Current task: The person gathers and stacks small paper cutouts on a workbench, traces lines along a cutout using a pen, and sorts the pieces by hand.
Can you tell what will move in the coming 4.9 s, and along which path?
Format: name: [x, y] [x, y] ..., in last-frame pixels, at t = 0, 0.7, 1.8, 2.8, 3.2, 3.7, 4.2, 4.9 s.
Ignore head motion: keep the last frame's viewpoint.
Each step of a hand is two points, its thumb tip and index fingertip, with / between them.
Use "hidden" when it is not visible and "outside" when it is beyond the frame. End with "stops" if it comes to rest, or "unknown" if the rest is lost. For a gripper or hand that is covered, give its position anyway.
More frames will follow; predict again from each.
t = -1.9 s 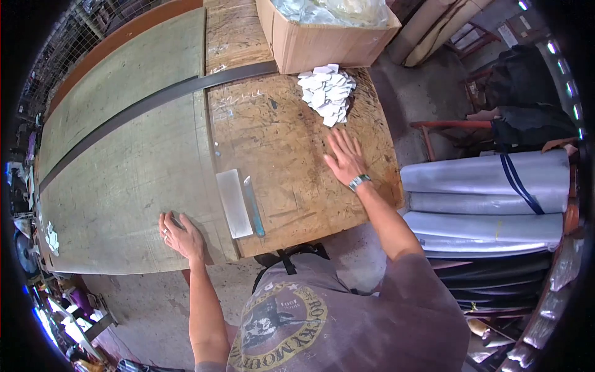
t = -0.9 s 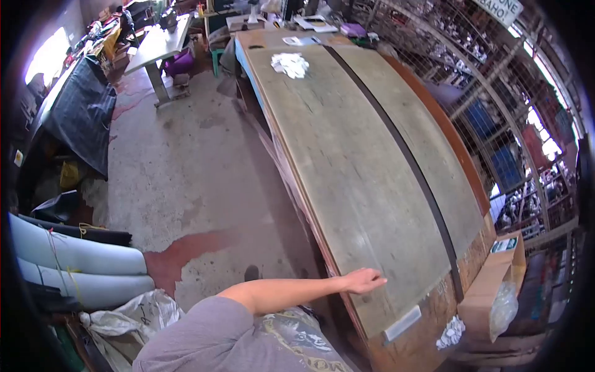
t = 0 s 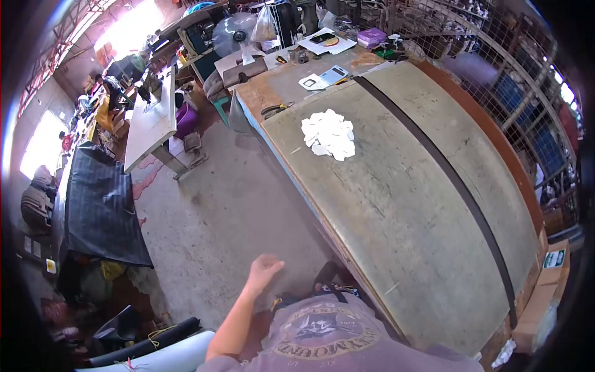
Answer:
bunch of white paper cutouts: [328, 134] [328, 134] [337, 131] [333, 127] [330, 125] [334, 119] [352, 113] [391, 184]
left hand: [285, 263]/[278, 258] [301, 137]/[296, 119] [322, 141]/[332, 117] [329, 134]/[338, 112] [330, 131]/[339, 108] [334, 124]/[345, 102] [349, 119]/[366, 94] [384, 196]/[416, 172]
right hand: [384, 297]/[382, 302] [353, 275]/[346, 286] [334, 129]/[353, 132] [339, 118]/[340, 126] [337, 114]/[342, 120] [344, 111]/[350, 115] [363, 99]/[367, 102] [410, 177]/[413, 174]

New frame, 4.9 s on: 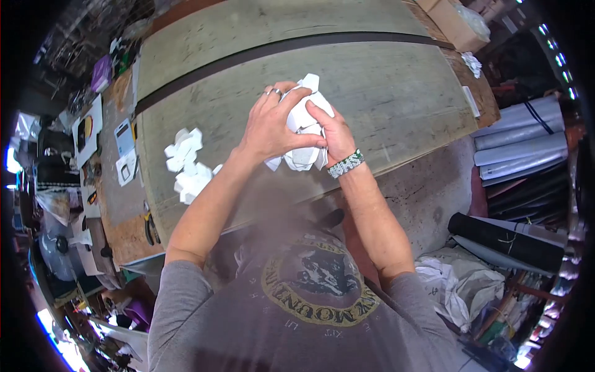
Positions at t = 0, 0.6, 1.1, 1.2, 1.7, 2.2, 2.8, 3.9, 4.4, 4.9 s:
bunch of white paper cutouts: [302, 126] [452, 135] [493, 120] [501, 119] [510, 114] [501, 105] [493, 100] [491, 103] stops
left hand: [321, 144]/[309, 92] [454, 147]/[459, 115] [492, 130]/[497, 109] [500, 128]/[504, 108] [511, 122]/[512, 107] [504, 110]/[500, 96] [497, 107]/[492, 91] [490, 89]/[488, 88] [485, 88]/[484, 88] [482, 88]/[481, 87]
right hand: [311, 102]/[302, 94] [455, 121]/[446, 112] [495, 113]/[489, 107] [502, 112]/[497, 107] [510, 109]/[506, 105] [500, 99]/[496, 97] [492, 95]/[490, 92] [495, 102]/[493, 94] [496, 107]/[495, 103] [498, 106]/[496, 103]

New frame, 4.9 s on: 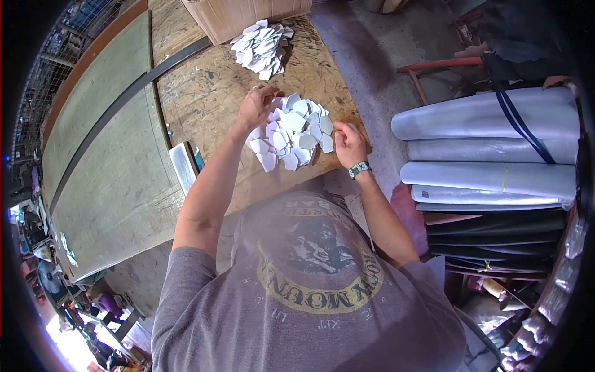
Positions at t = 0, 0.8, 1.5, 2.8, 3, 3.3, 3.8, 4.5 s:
left hand: [272, 103]/[277, 98] [269, 124]/[273, 114] [270, 178]/[253, 161] [226, 270]/[218, 259] [202, 299]/[199, 293] [195, 306]/[196, 303] [207, 325]/[209, 324] [126, 312]/[126, 312]
right hand: [336, 133]/[334, 123] [288, 112]/[283, 106] [340, 143]/[343, 132] [254, 234]/[256, 226] [203, 275]/[200, 269] [160, 279]/[156, 273] [105, 283]/[102, 279] [76, 262]/[74, 256]

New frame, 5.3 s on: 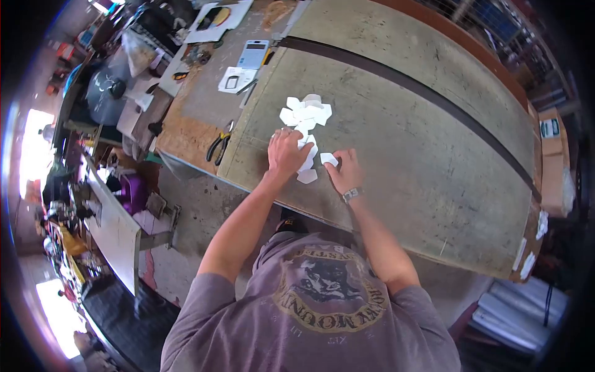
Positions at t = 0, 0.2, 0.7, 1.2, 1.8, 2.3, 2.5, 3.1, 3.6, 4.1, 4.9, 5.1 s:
white pentagonal paper cutout: [328, 159] [329, 160] [321, 137] [312, 142] [323, 154] [323, 154] [323, 154] hidden hidden hidden hidden hidden
white pentagonal paper cutout: hidden hidden hidden hidden [295, 168] [317, 176] [323, 169] hidden hidden hidden [296, 129] [296, 129]
white pentagonal paper cutout: hidden hidden hidden hidden [279, 110] [280, 110] [278, 110] [278, 119] [292, 117] [285, 143] stops
left hand: [307, 146]/[300, 142] [307, 135]/[303, 134] [317, 126]/[314, 129] [302, 126]/[304, 131] [294, 163]/[293, 166] [284, 120]/[282, 104] [282, 117]/[280, 107] [281, 102]/[280, 120] [290, 127]/[290, 128] [289, 144]/[289, 147] [287, 144]/[284, 144] [288, 144]/[286, 143]
right hand: [327, 164]/[335, 156] [330, 162]/[338, 154] [324, 136]/[321, 137] [314, 138]/[307, 137] [298, 171]/[296, 169] [317, 173]/[318, 175] [323, 169]/[328, 167] [283, 128]/[286, 135] [298, 128]/[301, 129] [305, 137]/[300, 141] [301, 145]/[299, 146] [302, 144]/[298, 144]

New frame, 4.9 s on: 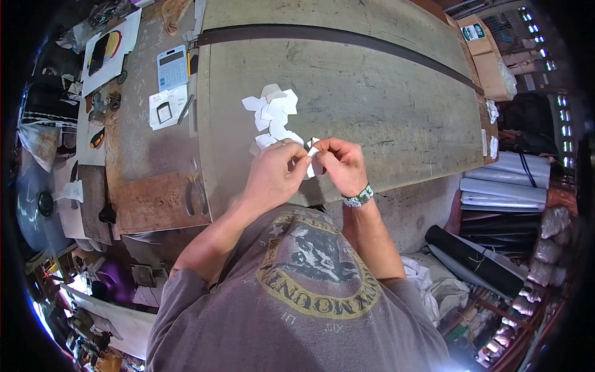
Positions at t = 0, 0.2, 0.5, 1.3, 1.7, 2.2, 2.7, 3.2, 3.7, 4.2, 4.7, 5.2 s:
white pentagonal paper cutout: [312, 158] [313, 157] [313, 156] [312, 156] [309, 155] [311, 161] [306, 166] [306, 169] [309, 165] [310, 164] [322, 173] [310, 178]
left hand: [307, 160]/[301, 161] [306, 160]/[301, 159] [305, 159]/[300, 158] [307, 158]/[301, 158] [300, 152]/[297, 158] [296, 147]/[297, 155] [295, 155]/[296, 154] [295, 162]/[292, 158] [296, 166]/[292, 165] [297, 164]/[298, 162] [308, 164]/[311, 167] [308, 170]/[300, 172]
right hand: [317, 153]/[312, 155] [318, 152]/[311, 153] [317, 153]/[310, 152] [318, 153]/[310, 151] [317, 155]/[310, 156] [316, 157]/[311, 163] [311, 163]/[311, 171] [310, 167]/[309, 174] [311, 168]/[313, 172] [314, 166]/[313, 172] [325, 165]/[315, 170] [315, 168]/[306, 170]

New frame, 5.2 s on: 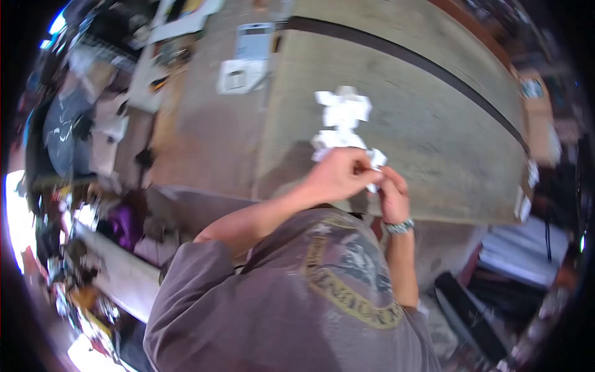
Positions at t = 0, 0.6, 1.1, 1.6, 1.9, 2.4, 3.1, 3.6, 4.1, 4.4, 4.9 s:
white pentagonal paper cutout: [374, 181] [345, 217] [352, 230] [411, 227] [440, 251] [474, 246] [505, 205] [504, 204] [502, 203] [502, 204] [504, 193]
left hand: [373, 174]/[364, 173] [344, 209]/[337, 209] [351, 224]/[346, 224] [416, 223]/[412, 220] [443, 251]/[442, 248] [476, 246]/[475, 244] [505, 207]/[506, 201] [504, 206]/[506, 197] [502, 205]/[504, 195] [503, 205]/[503, 196] [503, 194]/[505, 186]
right hand: [376, 175]/[367, 174] [349, 212]/[347, 216] [353, 230]/[351, 230] [397, 254]/[393, 253] [440, 268]/[438, 265] [451, 275]/[449, 273] [503, 247]/[502, 246] [517, 220]/[518, 218] [515, 217]/[518, 215] [515, 214]/[517, 212] [526, 217]/[526, 214]

